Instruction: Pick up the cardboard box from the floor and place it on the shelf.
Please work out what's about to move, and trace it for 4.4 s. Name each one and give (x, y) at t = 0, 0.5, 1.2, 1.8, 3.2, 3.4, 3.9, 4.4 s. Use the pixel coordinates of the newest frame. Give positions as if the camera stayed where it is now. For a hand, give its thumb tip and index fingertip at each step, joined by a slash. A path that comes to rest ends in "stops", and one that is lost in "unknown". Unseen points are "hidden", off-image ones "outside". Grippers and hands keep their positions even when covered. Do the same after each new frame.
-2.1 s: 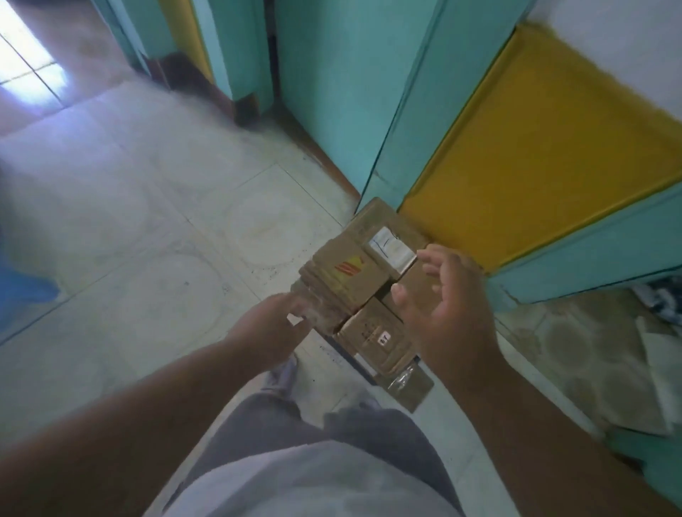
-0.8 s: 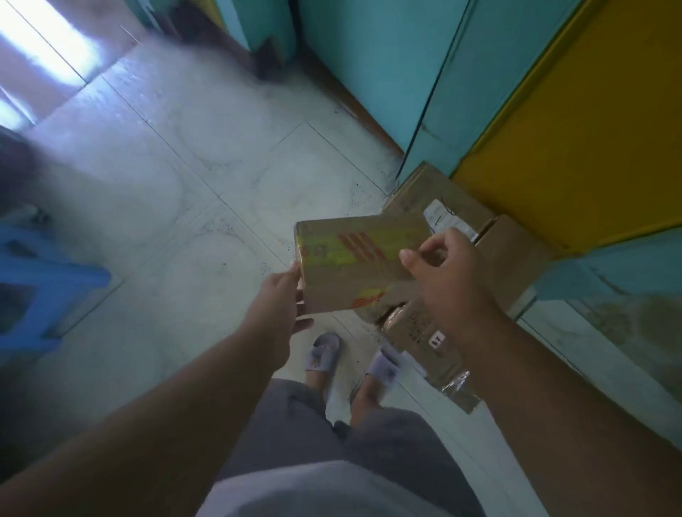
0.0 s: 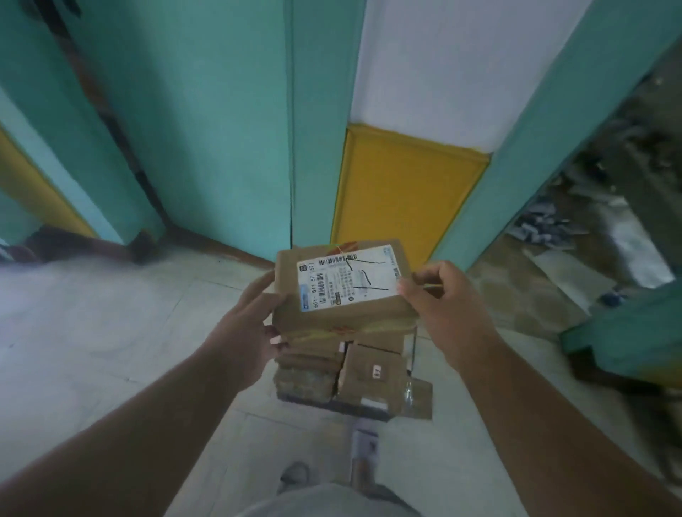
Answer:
cardboard box with yellow and red tape: (344, 290) (541, 429) outside outside outside outside outside outside
left hand: (284, 297)/(288, 272) (483, 379)/(488, 368) outside outside outside outside outside outside
right hand: (397, 280)/(411, 284) (653, 451)/(644, 470) outside outside outside outside outside outside

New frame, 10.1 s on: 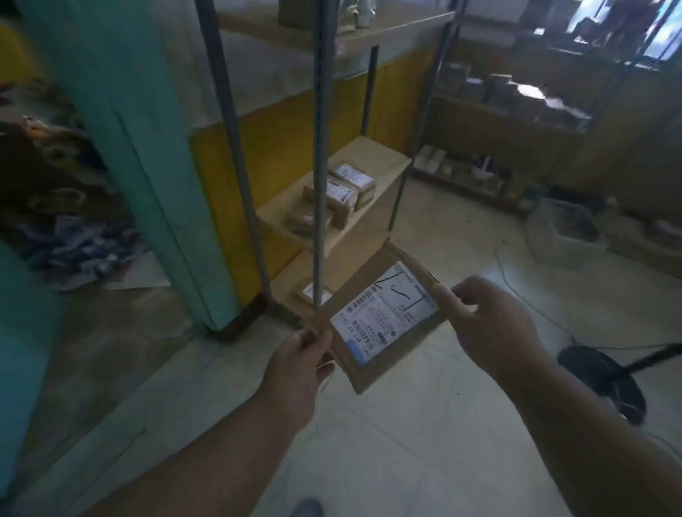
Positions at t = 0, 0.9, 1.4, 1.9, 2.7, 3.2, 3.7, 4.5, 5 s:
cardboard box with cartoon print: (382, 316) (447, 183) (421, 150) (374, 155) (367, 161) (366, 164) (366, 164) hidden hidden
left hand: (329, 331)/(332, 327) (423, 182)/(429, 178) (404, 141)/(402, 143) (365, 149)/(354, 143) (367, 153)/(357, 147) (412, 154)/(397, 151) (437, 240)/(418, 243) outside outside
right hand: (437, 281)/(444, 299) (474, 171)/(477, 159) (441, 146)/(445, 140) (395, 153)/(396, 154) (392, 145)/(389, 142) (430, 117)/(419, 110) (463, 169)/(437, 157) outside unknown

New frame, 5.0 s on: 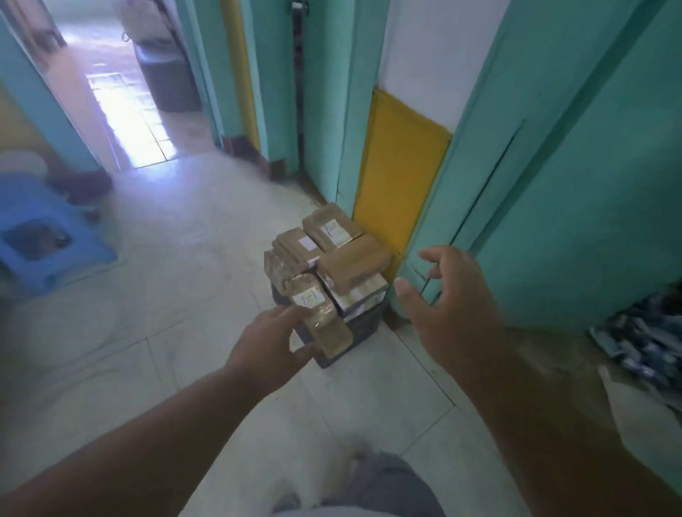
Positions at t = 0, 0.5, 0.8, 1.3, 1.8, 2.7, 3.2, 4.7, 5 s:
long cardboard box with blue characters: (355, 261) (355, 261) (355, 261) (350, 260) (342, 226) (322, 190) (456, 363) hidden hidden
left hand: (318, 345)/(312, 314) (331, 250)/(328, 238) (330, 258)/(322, 256) (328, 267)/(317, 263) (302, 229)/(303, 239) (271, 198)/(279, 192) (402, 309)/(414, 300) unknown
right hand: (400, 280)/(419, 254) (370, 197)/(379, 190) (364, 226)/(373, 220) (369, 252)/(380, 241) (362, 214)/(378, 205) (352, 183)/(369, 195) (499, 418)/(557, 425) unknown

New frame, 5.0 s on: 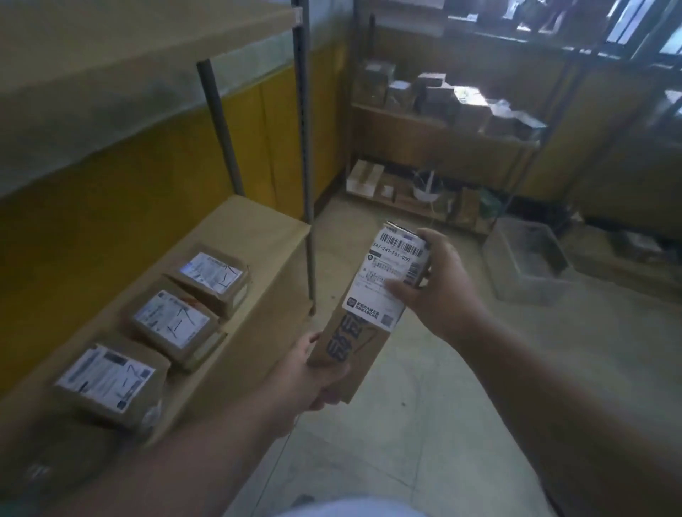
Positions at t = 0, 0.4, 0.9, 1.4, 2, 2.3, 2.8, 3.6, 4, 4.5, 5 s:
long cardboard box with blue characters: (368, 312) (329, 242) (275, 224) (248, 227) (227, 218) (227, 221) (227, 221) hidden hidden hidden hidden
left hand: (347, 366)/(333, 334) (329, 274)/(314, 269) (295, 258)/(277, 258) (273, 245)/(267, 252) (254, 237)/(245, 245) (269, 237)/(256, 244) (285, 461)/(265, 480) unknown
right hand: (388, 282)/(414, 232) (332, 220)/(341, 168) (263, 202)/(255, 164) (229, 210)/(211, 191) (231, 211)/(214, 204) (253, 207)/(234, 198) (244, 411)/(195, 402) unknown

